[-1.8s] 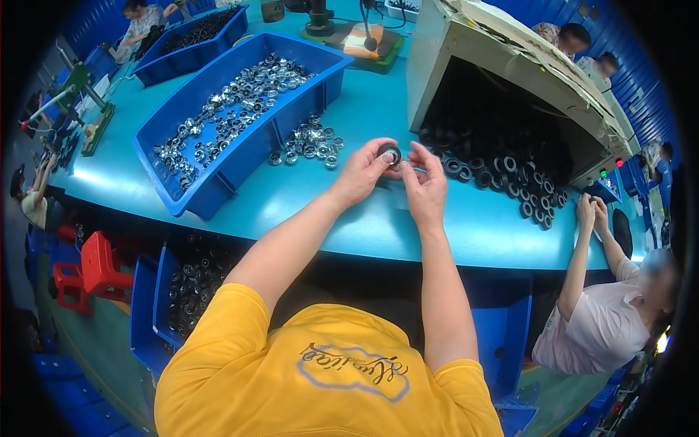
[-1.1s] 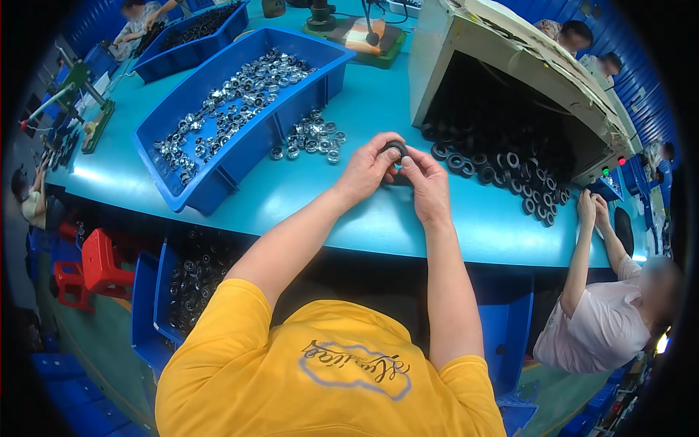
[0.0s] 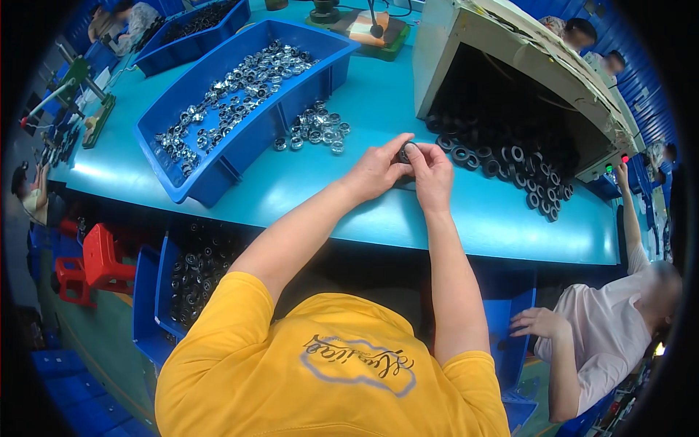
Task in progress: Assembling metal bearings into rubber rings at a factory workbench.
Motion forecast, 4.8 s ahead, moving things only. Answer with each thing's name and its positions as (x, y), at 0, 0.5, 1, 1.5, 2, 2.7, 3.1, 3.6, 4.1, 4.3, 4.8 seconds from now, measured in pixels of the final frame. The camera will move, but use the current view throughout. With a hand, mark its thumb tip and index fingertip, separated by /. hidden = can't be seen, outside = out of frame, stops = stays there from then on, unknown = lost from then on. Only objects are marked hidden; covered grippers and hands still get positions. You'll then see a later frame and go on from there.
black rubber ring with metal bearing: (406, 153) (408, 153) (405, 149) (405, 153) (307, 207) hidden hidden hidden hidden hidden hidden
bunch of black rubber rings: hidden hidden hidden hidden hidden hidden hidden hidden (508, 104) (499, 96) (482, 91)
left hand: (407, 168)/(412, 137) (409, 166)/(414, 139) (410, 166)/(415, 141) (410, 173)/(410, 146) (305, 224)/(307, 192) (409, 209)/(418, 203) (414, 206)/(421, 200) (415, 204)/(421, 199) (415, 202)/(421, 198) (418, 202)/(423, 199) (413, 200)/(420, 197)
right hand: (409, 148)/(410, 148) (408, 151)/(410, 147) (422, 145)/(408, 148) (412, 150)/(415, 141) (407, 154)/(403, 148) (455, 60)/(456, 52) (451, 45)/(454, 39) (454, 46)/(458, 41) (485, 97)/(492, 93) (492, 86)/(494, 91) (468, 74)/(480, 68)

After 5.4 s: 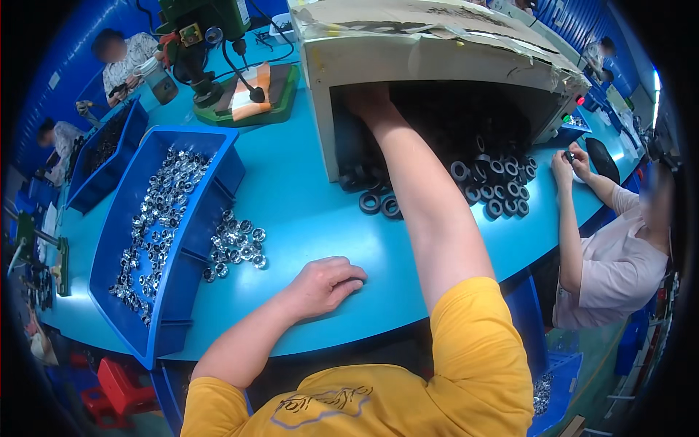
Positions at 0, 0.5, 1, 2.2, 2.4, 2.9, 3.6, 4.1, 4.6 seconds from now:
bunch of black rubber rings: hidden hidden (394, 114) (397, 186) (390, 192) (390, 203) (360, 188) (378, 193) (378, 193)
right hand: (337, 73)/(336, 60) (324, 57)/(329, 41) (361, 125)/(373, 91) (385, 188)/(372, 175) (374, 228)/(360, 216) (390, 215)/(387, 188) (313, 209)/(309, 172) (306, 208)/(311, 197) (345, 89)/(345, 82)

